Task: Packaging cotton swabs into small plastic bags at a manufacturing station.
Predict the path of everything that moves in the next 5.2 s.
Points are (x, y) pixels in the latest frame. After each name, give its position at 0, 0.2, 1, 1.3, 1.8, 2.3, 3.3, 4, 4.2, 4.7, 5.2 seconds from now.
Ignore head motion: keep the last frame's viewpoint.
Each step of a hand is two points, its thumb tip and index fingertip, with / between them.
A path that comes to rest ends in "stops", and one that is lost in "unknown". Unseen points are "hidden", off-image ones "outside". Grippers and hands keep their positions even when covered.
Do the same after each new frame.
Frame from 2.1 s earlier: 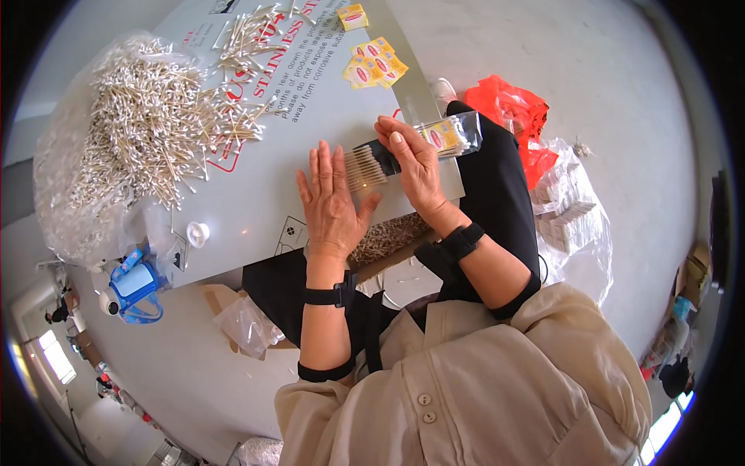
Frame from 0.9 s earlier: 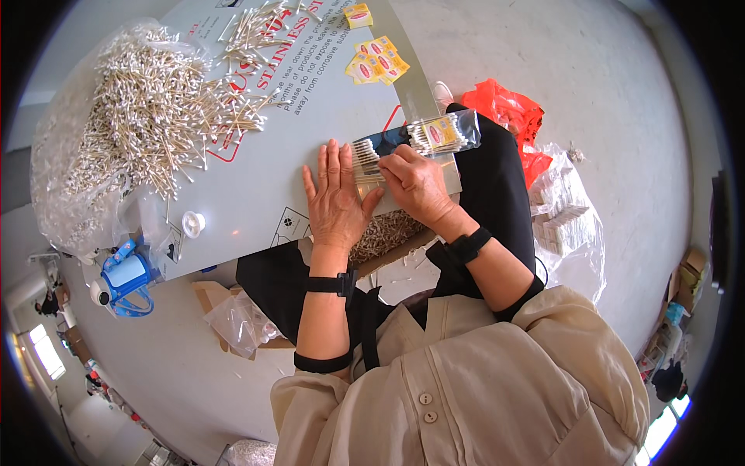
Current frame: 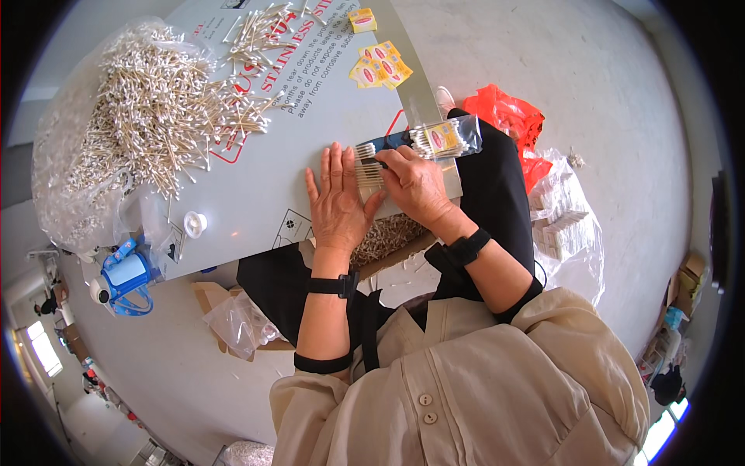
flat dark guide plate: (390, 143) (390, 143) (390, 143) (390, 143) (390, 143) (390, 143) (411, 147) (392, 151) (399, 149) (400, 139) (400, 139)
bunch of wooden cotton swabs: (368, 165) (368, 165) (368, 161) (367, 160) (364, 159) (370, 155) (400, 147) (416, 142) hidden hidden hidden
right hand: (384, 171)/(380, 161) (383, 167)/(380, 156) (382, 172)/(376, 139) (382, 170)/(373, 141) (381, 183)/(371, 145) (435, 154)/(442, 113) (449, 140)/(460, 107) (457, 118)/(443, 111) (458, 119)/(443, 112) (485, 117)/(479, 106) (372, 180)/(368, 173)

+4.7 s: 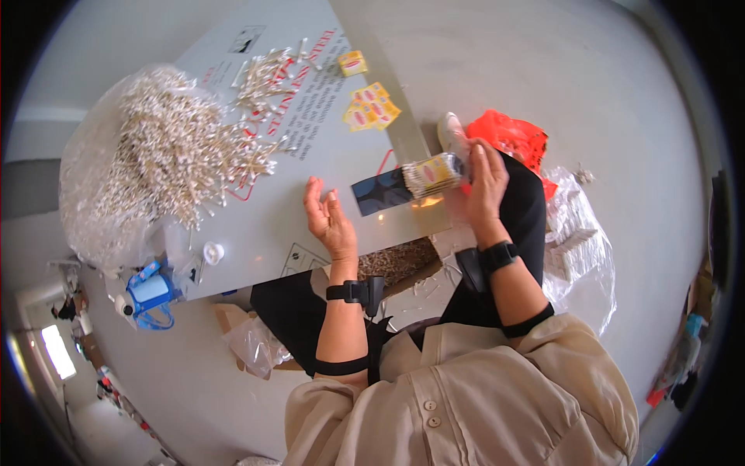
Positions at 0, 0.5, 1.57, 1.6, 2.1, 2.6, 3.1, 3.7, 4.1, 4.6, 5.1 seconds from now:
bunch of wooden cotton swabs: (263, 156) (258, 158) (302, 167) (303, 167) (309, 170) (292, 177) (298, 181) (316, 194) (323, 196) (325, 206) (330, 210)
left hand: (330, 193)/(314, 178) (261, 172)/(257, 150) (301, 153)/(295, 154) (301, 155)/(295, 156) (312, 157)/(306, 155) (336, 236)/(332, 234) (301, 198)/(298, 192) (304, 192)/(301, 182) (310, 193)/(308, 190) (307, 190)/(305, 186) (319, 191)/(316, 184)
right hand: (474, 148)/(469, 137) (367, 216)/(363, 211) (354, 196)/(357, 194) (354, 196)/(357, 194) (355, 197)/(358, 194) (359, 192)/(359, 186) (355, 193)/(352, 190) (352, 197)/(350, 181) (349, 194)/(347, 184) (365, 191)/(364, 187) (347, 209)/(348, 195)

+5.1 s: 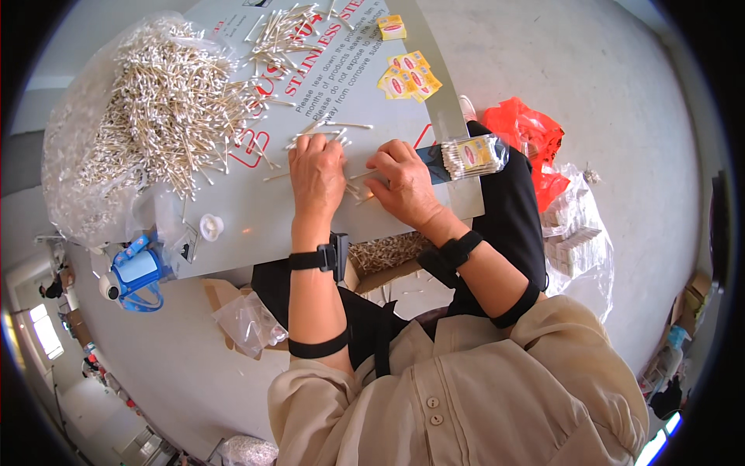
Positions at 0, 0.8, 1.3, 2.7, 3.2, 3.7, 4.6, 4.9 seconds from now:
bunch of wooden cotton swabs: (353, 183) (352, 185) (365, 180) (382, 178) (376, 179) (376, 179) (373, 178) (370, 175)
left hand: (338, 160)/(337, 153) (332, 191)/(335, 170) (344, 176)/(342, 174) (389, 204)/(360, 163) (369, 190)/(333, 158) (320, 182)/(302, 170) (346, 163)/(347, 158) (339, 167)/(329, 150)
right hand: (372, 183)/(374, 168) (390, 182)/(388, 169) (397, 180)/(399, 177) (408, 171)/(405, 158) (406, 160)/(399, 139) (408, 156)/(403, 138) (400, 163)/(399, 149) (406, 156)/(403, 143)

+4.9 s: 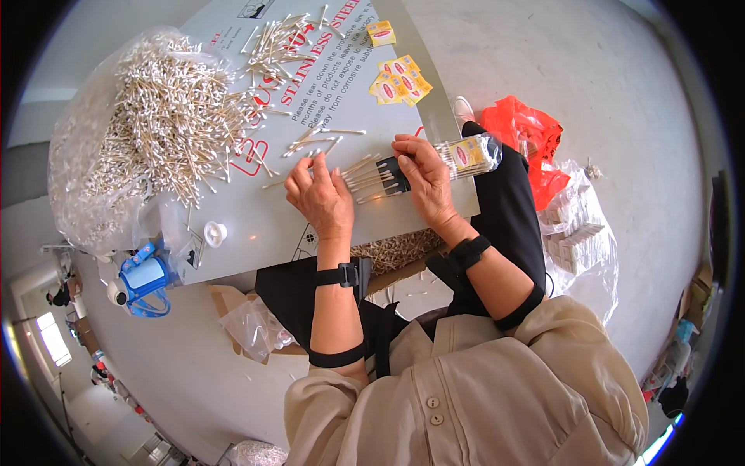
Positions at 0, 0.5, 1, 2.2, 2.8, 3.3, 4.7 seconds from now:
bunch of wooden cotton swabs: (365, 179) (369, 178) (369, 178) (369, 178) (369, 178) (381, 169) (381, 179)
left hand: (336, 172)/(326, 156) (334, 179)/(316, 160) (331, 163)/(322, 148) (316, 145)/(314, 143) (304, 168)/(304, 162) (386, 179)/(366, 148) (307, 167)/(308, 162)
right hand: (401, 159)/(398, 147) (409, 149)/(397, 136) (397, 154)/(390, 139) (397, 155)/(395, 146) (401, 152)/(398, 145) (408, 146)/(400, 141) (416, 147)/(403, 134)

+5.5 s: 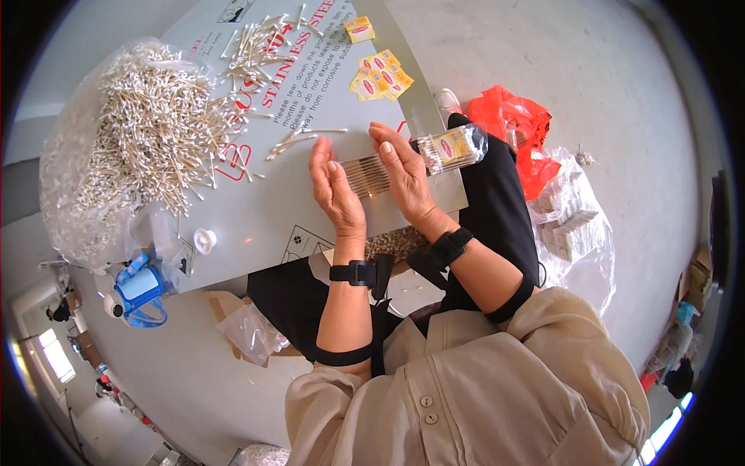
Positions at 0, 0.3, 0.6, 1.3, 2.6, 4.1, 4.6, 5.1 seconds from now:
single wooden cotton swab: (328, 130) (328, 130) (328, 130) (328, 130) (328, 130) (328, 130) (331, 130) (367, 156)
left hand: (328, 160)/(320, 139) (329, 162)/(326, 140) (325, 164)/(321, 144) (386, 199)/(352, 159) unknown
right hand: (385, 142)/(374, 129) (386, 142)/(374, 131) (388, 139)/(374, 129) (403, 171)/(400, 165) (402, 181)/(398, 176) (391, 174)/(390, 164) (354, 134)/(358, 126) (375, 142)/(381, 142)

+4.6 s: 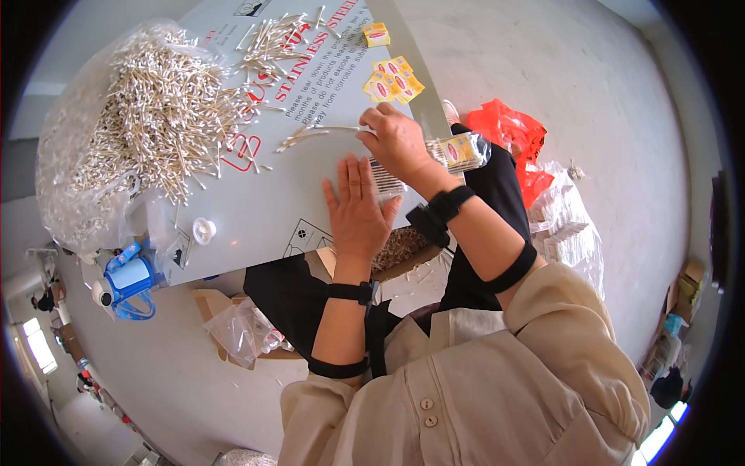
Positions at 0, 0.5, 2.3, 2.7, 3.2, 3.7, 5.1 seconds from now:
bunch of wooden cotton swabs: (385, 176) (386, 174) (396, 167) (396, 165) (398, 165) (398, 165) hidden
single wooden cotton swab: (343, 127) (376, 155) hidden hidden hidden hidden hidden
left hand: (395, 197)/(362, 159) (396, 196)/(361, 158) (403, 193)/(381, 152) stops
right hand: (363, 134)/(368, 127) (382, 143)/(389, 144) (412, 185)/(399, 154) (408, 220)/(408, 169) (418, 187)/(414, 171) (414, 180)/(415, 172) (441, 164)/(441, 130)

